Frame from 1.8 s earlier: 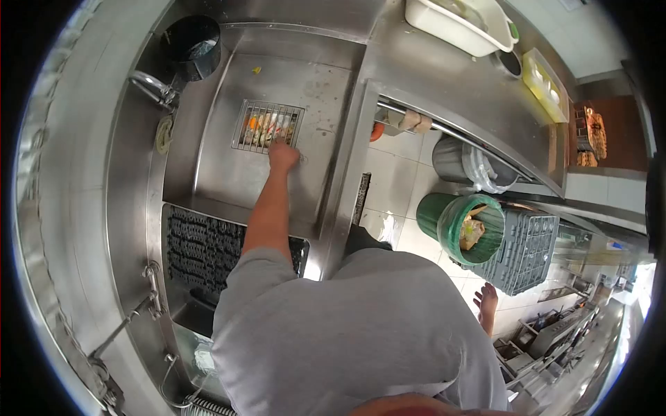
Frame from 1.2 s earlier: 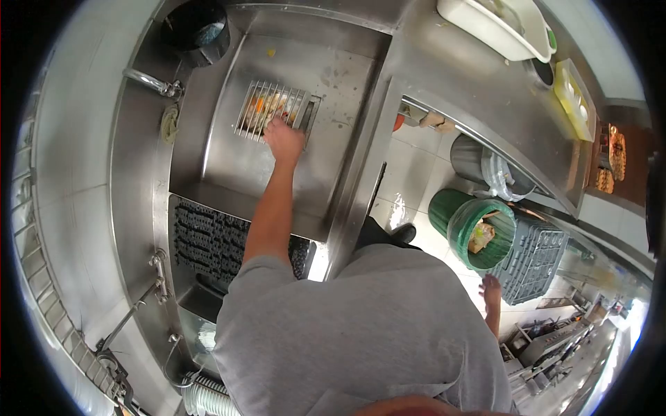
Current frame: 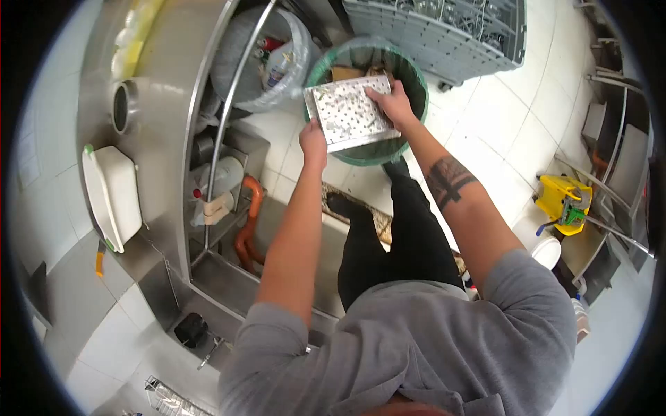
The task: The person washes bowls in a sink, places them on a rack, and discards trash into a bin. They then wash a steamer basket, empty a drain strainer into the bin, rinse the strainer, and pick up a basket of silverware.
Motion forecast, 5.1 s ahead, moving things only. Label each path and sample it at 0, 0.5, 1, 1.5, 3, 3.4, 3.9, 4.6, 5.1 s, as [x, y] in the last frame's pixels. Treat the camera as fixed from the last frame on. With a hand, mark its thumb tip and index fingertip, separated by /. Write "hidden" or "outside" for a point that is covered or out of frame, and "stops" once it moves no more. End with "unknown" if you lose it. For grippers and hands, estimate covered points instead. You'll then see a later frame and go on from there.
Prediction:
metal drain strainer basket: [353, 111] [356, 115] [359, 107] [377, 127] [326, 104] [315, 95] [292, 141] [203, 357] [236, 329]
left hand: [314, 114]/[326, 115] [323, 128]/[330, 124] [321, 119]/[329, 114] [341, 149]/[335, 147] [285, 134]/[303, 119] [272, 136]/[292, 115] [238, 174]/[259, 158] [213, 360]/[223, 362] [223, 333]/[231, 327]
right hand: [369, 86]/[386, 82] [367, 89]/[385, 76] [368, 89]/[385, 73] [421, 73]/[389, 73] [369, 52]/[336, 59] [355, 18]/[323, 35] [350, 61]/[337, 77] [330, 138]/[341, 140] [222, 222]/[231, 205]

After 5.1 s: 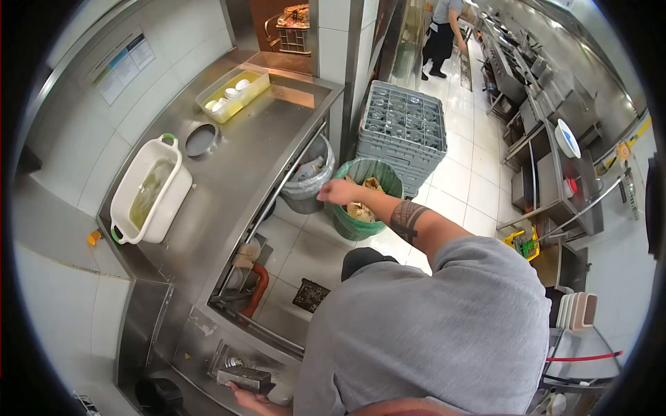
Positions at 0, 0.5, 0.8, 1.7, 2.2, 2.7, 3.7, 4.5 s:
metal drain strainer basket: [246, 380] [244, 382] [252, 392] [215, 397] [209, 397] [219, 388] [230, 373] [231, 370]
left hand: [228, 380]/[237, 380] [241, 389]/[245, 384] [246, 398]/[252, 390] [198, 412]/[198, 405] [195, 403]/[200, 401] [227, 378]/[224, 381] [235, 359]/[232, 367] [229, 351]/[233, 363]
right hand: [320, 196]/[322, 194] [206, 332]/[200, 329] [212, 400]/[195, 399] outside [190, 412]/[194, 401] outside outside/[211, 411] outside

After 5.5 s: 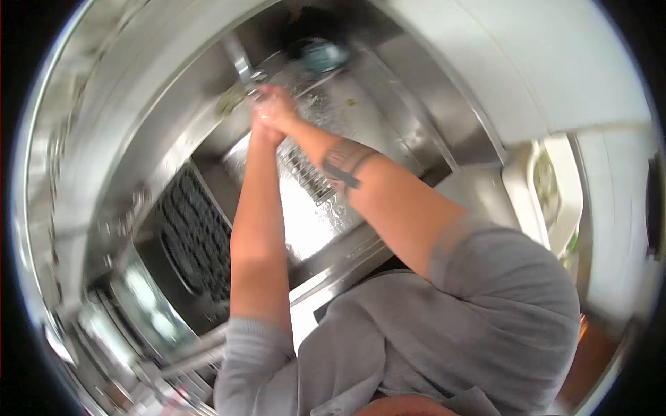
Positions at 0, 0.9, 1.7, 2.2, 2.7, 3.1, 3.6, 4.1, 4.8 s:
left hand: [280, 86]/[293, 83] [295, 280]/[292, 274] [234, 361]/[232, 357] [341, 377]/[341, 375] [336, 382]/[341, 379] [313, 399]/[317, 396] [261, 405]/[264, 403] [197, 414]/[197, 412] [126, 413]/[125, 399]
right hand: [247, 98]/[254, 91] [262, 76]/[256, 78] [288, 206]/[288, 198] [265, 171]/[260, 175] [208, 313]/[204, 305] [199, 355]/[195, 353] [144, 379]/[143, 378] [120, 409]/[124, 406] [105, 398]/[105, 397]

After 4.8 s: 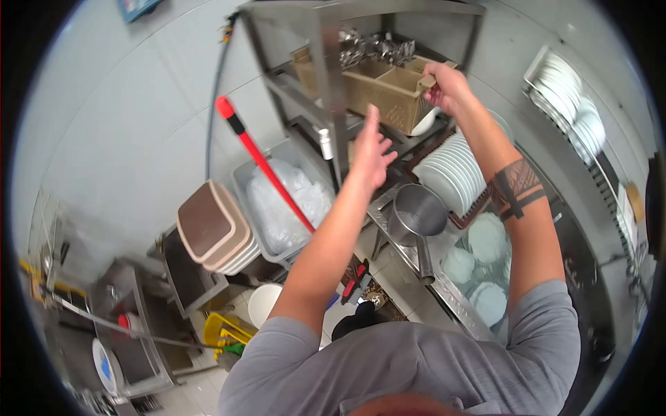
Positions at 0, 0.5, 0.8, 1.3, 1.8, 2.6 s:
beige basket of silverware: [375, 81] [468, 141] [540, 327] outside outside hidden
left hand: [374, 110]/[373, 122] [456, 150]/[452, 144] [425, 297]/[477, 290] [510, 405]/[507, 410] outside unknown
right hand: [423, 69]/[424, 70] [526, 194]/[524, 193] [536, 412]/[535, 405] unknown

